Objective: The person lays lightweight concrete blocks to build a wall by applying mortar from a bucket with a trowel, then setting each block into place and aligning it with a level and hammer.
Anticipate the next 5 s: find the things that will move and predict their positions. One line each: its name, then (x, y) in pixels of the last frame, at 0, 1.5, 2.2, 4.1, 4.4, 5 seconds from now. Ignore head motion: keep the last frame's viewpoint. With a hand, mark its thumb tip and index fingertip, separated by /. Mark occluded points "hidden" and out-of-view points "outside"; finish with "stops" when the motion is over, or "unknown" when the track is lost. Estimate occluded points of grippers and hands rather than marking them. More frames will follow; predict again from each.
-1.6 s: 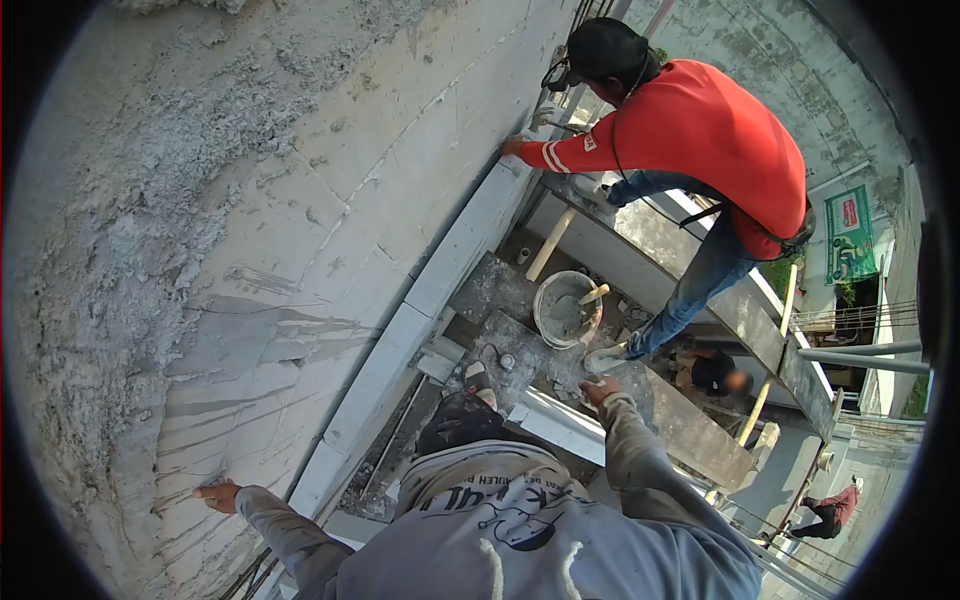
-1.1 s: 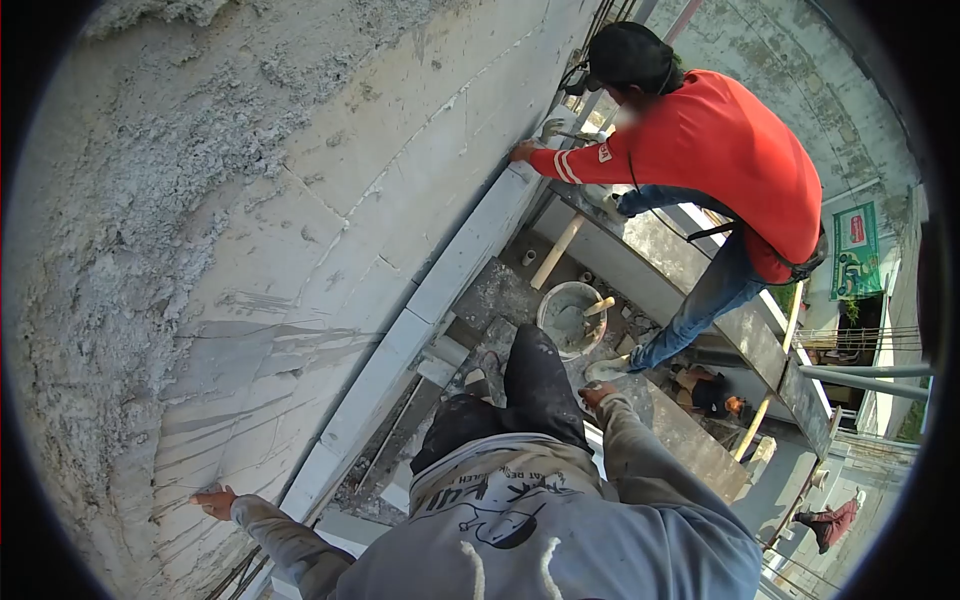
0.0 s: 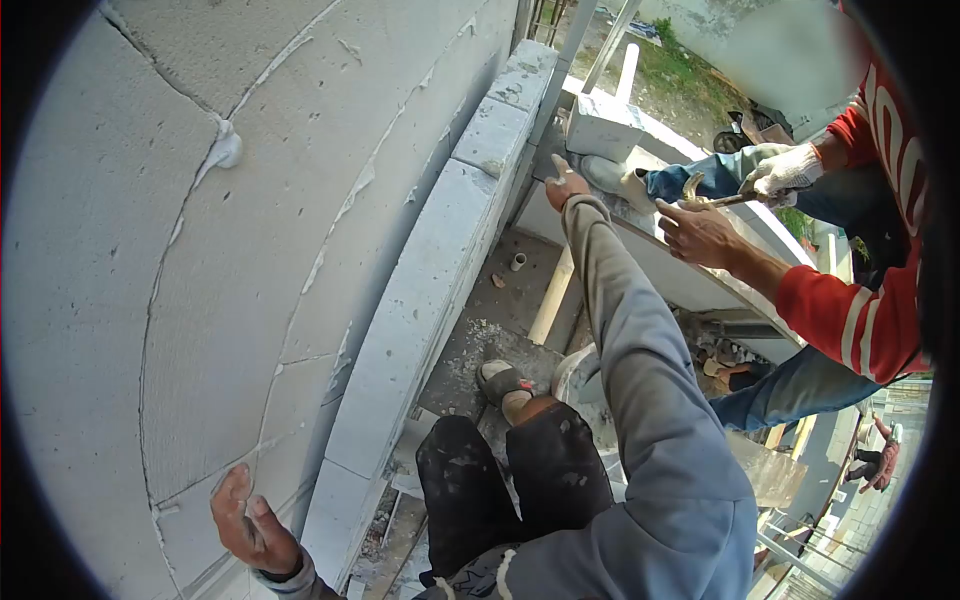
left hand: (258, 497)/(254, 484) (215, 494)/(205, 483) (219, 496)/(212, 489) unknown
right hand: (549, 178)/(556, 154) (535, 256)/(543, 258) (512, 279)/(520, 266) (518, 272)/(528, 267) (523, 272)/(532, 264) (515, 252)/(509, 219)

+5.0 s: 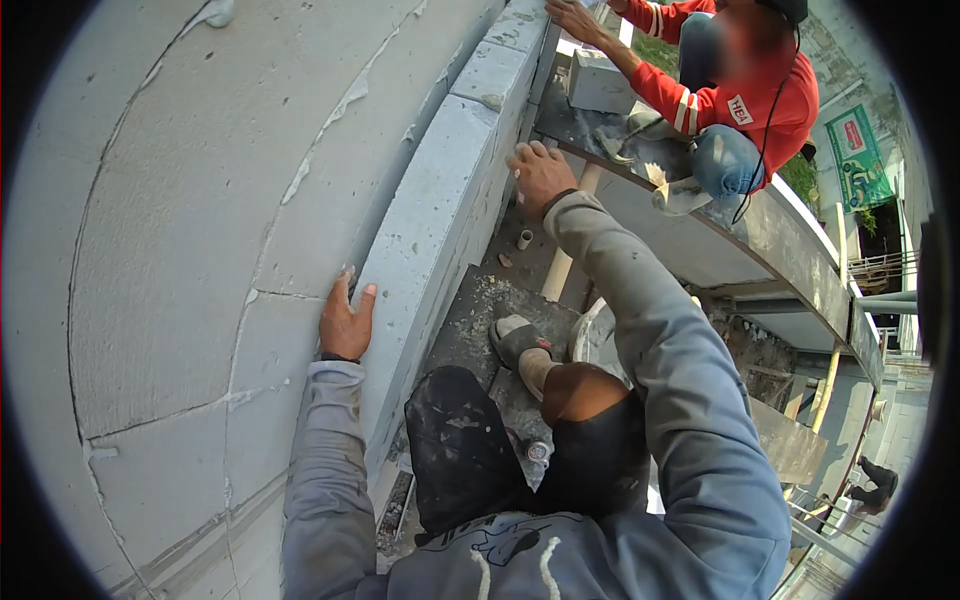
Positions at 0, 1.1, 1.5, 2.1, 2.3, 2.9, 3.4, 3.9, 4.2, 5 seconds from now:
left hand: (369, 286)/(350, 270) (368, 290)/(354, 281) (368, 289)/(354, 280) (367, 289)/(353, 281) (368, 290)/(354, 281) (415, 167)/(395, 154) (464, 86)/(449, 93) (461, 84)/(451, 95) (462, 85)/(453, 92) (465, 82)/(454, 80)
right hand: (522, 180)/(514, 146) (524, 236)/(529, 230) (523, 239)/(525, 230) (509, 237)/(520, 232) (507, 236)/(519, 233) (513, 150)/(521, 160) (491, 95)/(504, 114) (489, 99)/(501, 113) (488, 98)/(503, 114) (538, 73)/(539, 64)

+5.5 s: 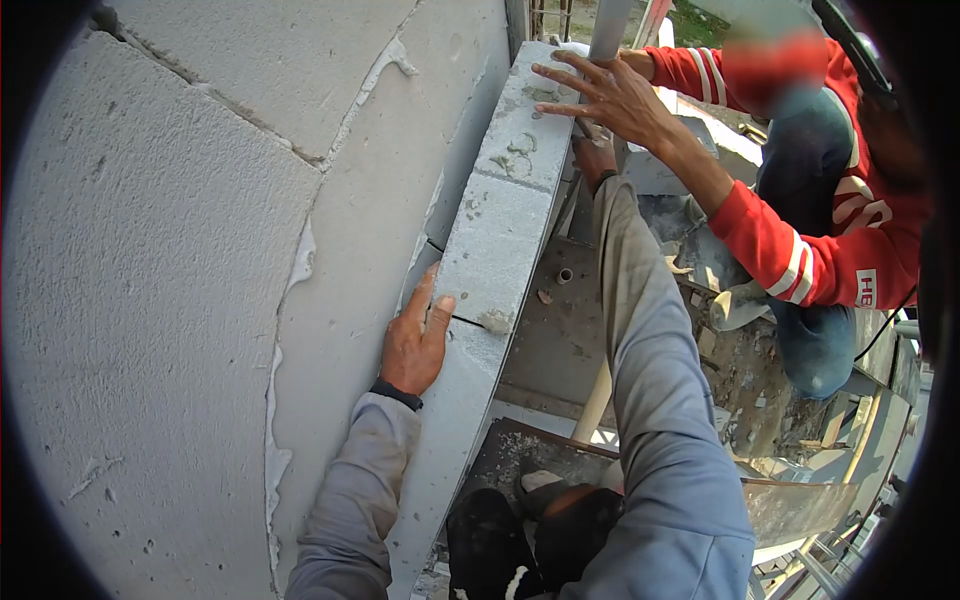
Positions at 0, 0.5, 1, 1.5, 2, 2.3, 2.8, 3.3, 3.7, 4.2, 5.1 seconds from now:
metal claw hammer: (678, 249) (678, 249) (678, 249) (678, 249) (678, 249) (683, 246) (642, 284) (634, 278) (566, 159) (573, 157) (576, 165)
right hand: (575, 144)/(569, 123) (564, 192)/(555, 194) (549, 246)/(548, 236) (587, 320)/(593, 303) (686, 242)/(687, 234) (690, 233)/(688, 227) (655, 287)/(658, 286) (645, 320)/(626, 347) (592, 202)/(580, 234) (589, 200)/(578, 228) (590, 235)/(577, 255)

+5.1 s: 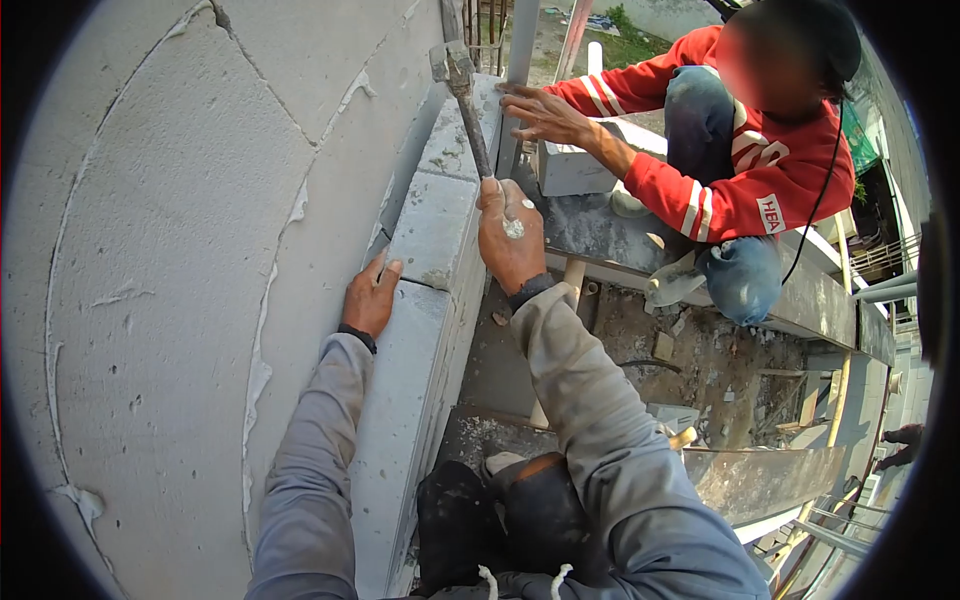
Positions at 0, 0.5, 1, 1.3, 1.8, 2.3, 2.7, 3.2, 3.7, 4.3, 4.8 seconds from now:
metal claw hammer: (475, 138) (483, 166) (471, 187) (466, 169) (600, 267) (590, 241) (583, 238) (583, 223) stops
left hand: (396, 262)/(391, 250) (396, 263)/(390, 249) (397, 263)/(391, 250) (399, 263)/(395, 251) (399, 263)/(394, 252) (402, 260)/(397, 250) (401, 258)/(396, 247) (398, 263)/(389, 253) (393, 270)/(376, 264) outside/(249, 564) outside
right hand: (491, 185)/(488, 207) (501, 213)/(498, 237) (500, 231)/(499, 253) (496, 207)/(494, 229) (600, 291)/(593, 303) (586, 264)/(592, 262) (574, 273)/(585, 264) (544, 162)/(513, 149) (705, 284)/(681, 290) (522, 529)/(514, 523) outside

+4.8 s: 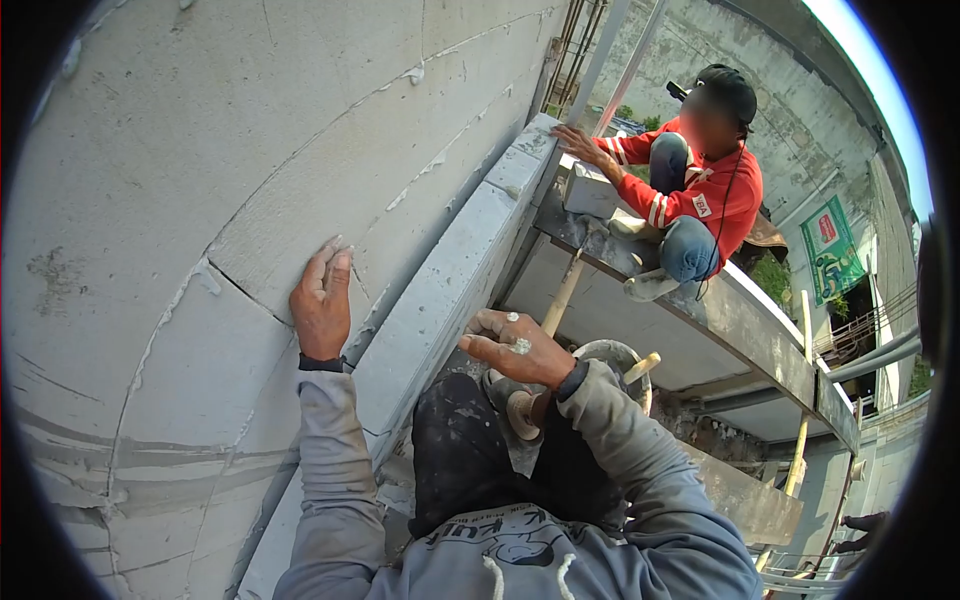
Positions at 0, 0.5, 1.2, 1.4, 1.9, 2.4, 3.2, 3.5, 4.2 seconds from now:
right hand: (471, 338)/(477, 340) (463, 349)/(472, 341) (461, 344)/(472, 336) (460, 343)/(471, 335) (452, 322)/(462, 315) (500, 277)/(505, 285) (593, 205)/(594, 220) (578, 194)/(579, 215) unknown

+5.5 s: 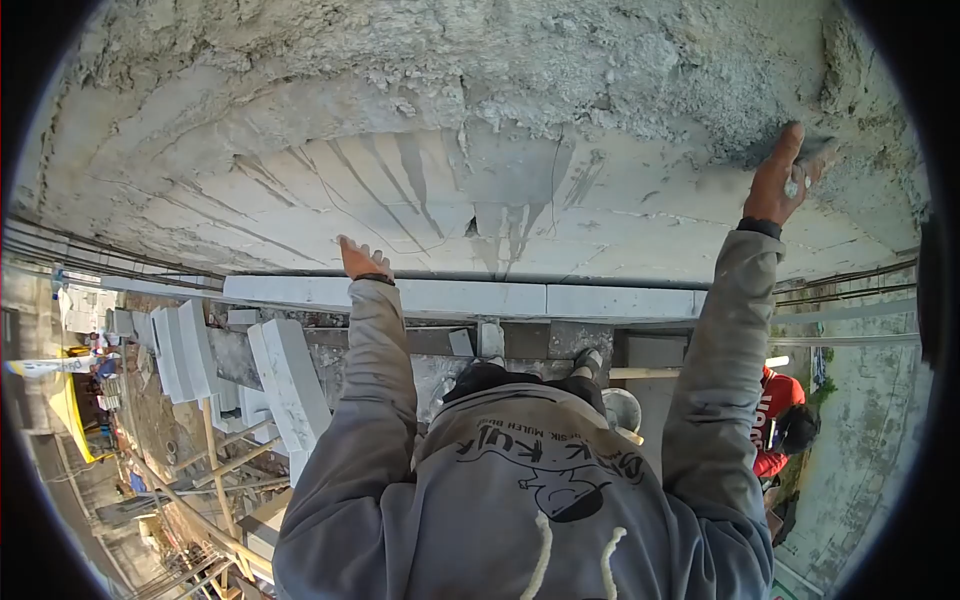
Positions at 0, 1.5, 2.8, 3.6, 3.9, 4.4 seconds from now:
left hand: (338, 236)/(349, 241) (354, 458)/(361, 458) (293, 465)/(306, 469) (229, 450)/(237, 449) (266, 460)/(267, 462) (228, 460)/(231, 462)
right hand: (786, 122)/(790, 120) (763, 124)/(804, 139) (183, 271)/(194, 253) (153, 252)/(152, 247) (153, 249)/(153, 245) (155, 278)/(157, 270)

